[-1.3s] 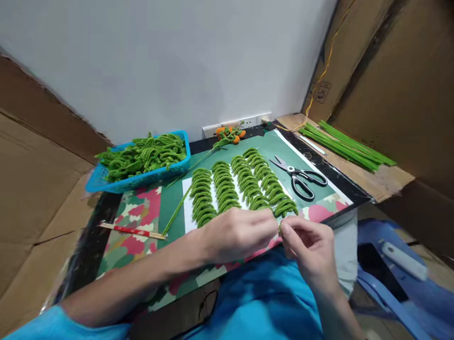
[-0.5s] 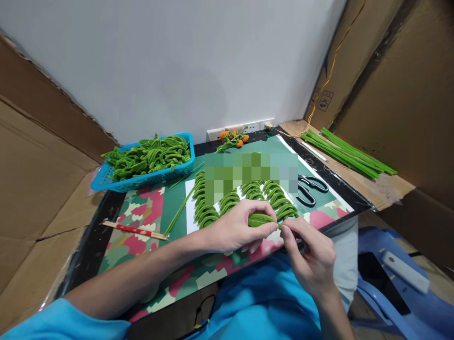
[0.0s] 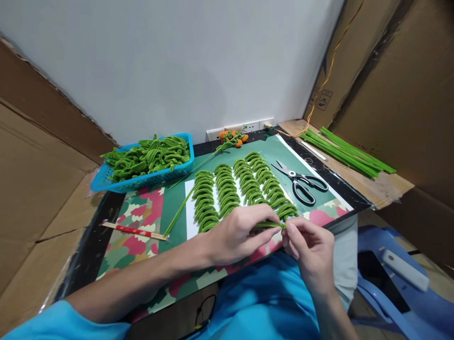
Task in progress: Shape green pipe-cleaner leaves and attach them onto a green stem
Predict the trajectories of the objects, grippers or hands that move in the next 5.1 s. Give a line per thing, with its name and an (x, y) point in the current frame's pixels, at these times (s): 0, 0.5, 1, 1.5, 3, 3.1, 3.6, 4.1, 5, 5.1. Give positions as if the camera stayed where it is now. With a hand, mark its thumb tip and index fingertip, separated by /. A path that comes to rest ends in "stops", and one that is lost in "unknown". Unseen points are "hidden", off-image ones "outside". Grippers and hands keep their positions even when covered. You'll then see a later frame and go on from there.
green pipe-cleaner leaf: (270, 225) (283, 224) (278, 224) (278, 228) (285, 232) (282, 231) (285, 232) (283, 229) (281, 230) (279, 227)
left hand: (277, 230)/(279, 229) (287, 227)/(285, 255) (283, 230)/(273, 264) (276, 219)/(274, 252) (289, 242)/(269, 267) (288, 241)/(270, 269) (282, 235)/(270, 265) (282, 232)/(271, 260) (280, 229)/(269, 258) (280, 227)/(269, 256)
right hand: (287, 224)/(283, 237) (299, 213)/(297, 234) (283, 218)/(278, 227) (283, 221)/(274, 218) (285, 221)/(279, 217) (281, 222)/(277, 217) (288, 228)/(280, 219) (285, 226)/(279, 219) (282, 227)/(272, 220) (281, 225)/(273, 218)

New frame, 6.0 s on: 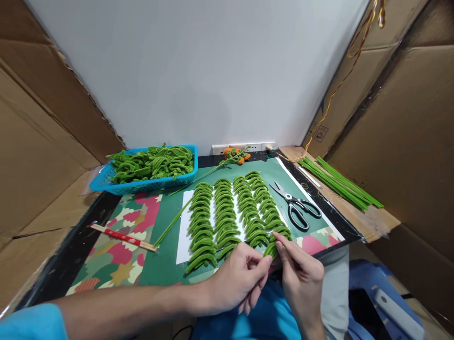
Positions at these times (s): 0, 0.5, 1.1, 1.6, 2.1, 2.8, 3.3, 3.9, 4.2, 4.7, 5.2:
green pipe-cleaner leaf: (272, 249) (274, 248) (239, 168) (239, 172) (236, 176) stops
thin yellow rubber band: hidden hidden hidden (304, 183) (304, 183) (304, 183) (302, 186) (264, 198) (266, 206) (267, 212) (272, 212)
left hand: (280, 258)/(262, 288) (277, 256)/(259, 287) (236, 169)/(235, 170) (235, 169)/(232, 172) (234, 172)/(230, 175) (231, 176)/(230, 181) (241, 184)/(239, 193) (268, 200)/(266, 197) (267, 198)/(257, 194) (268, 198)/(253, 196) (258, 209)/(270, 211)
right hand: (279, 246)/(273, 233) (284, 245)/(278, 233) (309, 207)/(305, 207) (324, 184)/(323, 186) (323, 185)/(325, 189) (308, 178)/(308, 181) (303, 184)/(303, 189) (265, 192)/(264, 202) (271, 206)/(269, 213) (276, 216)/(272, 224) (279, 215)/(277, 216)

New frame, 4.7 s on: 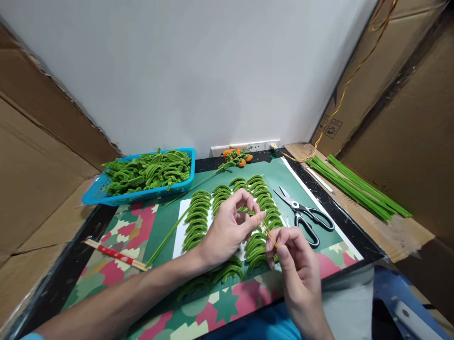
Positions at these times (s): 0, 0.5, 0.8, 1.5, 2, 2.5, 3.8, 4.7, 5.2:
thin yellow rubber band: (270, 234) (275, 235) (277, 232) (283, 234) (282, 234) (265, 241) (253, 222) (258, 237) (260, 240)
left hand: (270, 217)/(253, 213) (258, 230)/(273, 236) (262, 227)/(277, 225) (275, 239)/(285, 240) (277, 237)/(290, 226) (276, 242)/(285, 228) (263, 274)/(274, 200) (255, 297)/(280, 214) (254, 301)/(280, 213)
right hand: (280, 241)/(276, 251) (284, 243)/(281, 242) (284, 244)/(283, 235) (288, 242)/(290, 238) (283, 243)/(288, 239) (265, 265)/(277, 243) (249, 277)/(245, 240) (265, 248)/(262, 257) (272, 251)/(268, 256)

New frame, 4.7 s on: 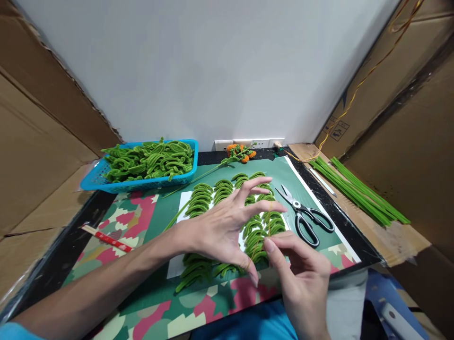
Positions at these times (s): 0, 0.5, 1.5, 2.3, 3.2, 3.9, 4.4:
left hand: (256, 293)/(286, 212) (255, 296)/(286, 211) (258, 280)/(285, 216) (256, 253)/(283, 212) unknown
right hand: (268, 245)/(265, 253) (275, 249)/(272, 253) (260, 237)/(266, 239) (258, 232)/(254, 238) (261, 232)/(256, 242) (259, 232)/(256, 237) (262, 233)/(258, 240)

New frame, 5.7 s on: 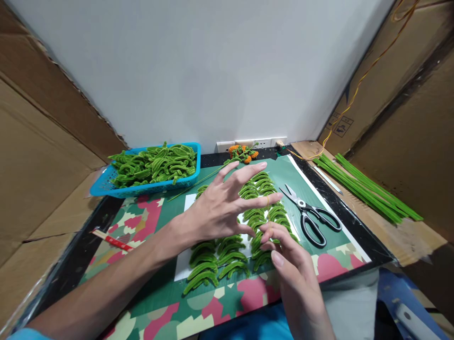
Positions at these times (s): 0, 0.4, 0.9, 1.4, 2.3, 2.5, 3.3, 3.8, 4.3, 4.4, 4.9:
thin yellow rubber band: (265, 223) (267, 227) (267, 228) (262, 218) (264, 222) (266, 221) (265, 228) (264, 232) (262, 224) (261, 222) (260, 214)
left hand: (258, 228)/(281, 198) (259, 221)/(287, 200) (259, 218)/(286, 200) (258, 215)/(280, 191) (258, 216)/(284, 195) (258, 215)/(283, 195) (265, 226)/(295, 209) (267, 229)/(296, 211) (253, 212)/(289, 208) (253, 211)/(289, 206) (254, 202)/(288, 195)
right hand: (273, 250)/(263, 244) (257, 251)/(259, 252) (261, 254)/(263, 254) (255, 257)/(256, 225) (264, 235)/(260, 238) (269, 228)/(266, 238) (253, 228)/(274, 249) (252, 233)/(254, 233) (256, 219)/(262, 222) (256, 217)/(261, 220) (248, 223)/(264, 207)

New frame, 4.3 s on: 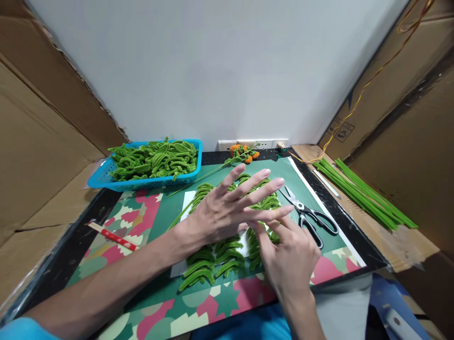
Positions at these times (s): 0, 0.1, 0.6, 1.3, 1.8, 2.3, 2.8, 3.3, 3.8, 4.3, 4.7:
thin yellow rubber band: (261, 223) (261, 222) (259, 214) (252, 200) (249, 204) (237, 194) (235, 190) (237, 189) (245, 201) (251, 218) (254, 213)
thin yellow rubber band: hidden hidden hidden hidden hidden hidden hidden (303, 161) (266, 195) (254, 216) (258, 214)
left hand: (252, 212)/(289, 209) (252, 210)/(290, 207) (254, 201)/(289, 196) (260, 213)/(272, 172) (257, 225)/(264, 178) (250, 231)/(252, 159) (248, 224)/(247, 154) (250, 219)/(251, 153) (254, 231)/(263, 174) (259, 248)/(273, 193) (256, 239)/(271, 194)
right hand: (255, 218)/(261, 222) (256, 217)/(260, 219) (247, 222)/(263, 207) (257, 221)/(247, 204) (296, 184)/(291, 194) (304, 163)/(302, 162) (308, 156)/(307, 159) (302, 156)/(301, 161) (266, 196)/(265, 202) (260, 208)/(250, 208) (246, 214)/(258, 195)

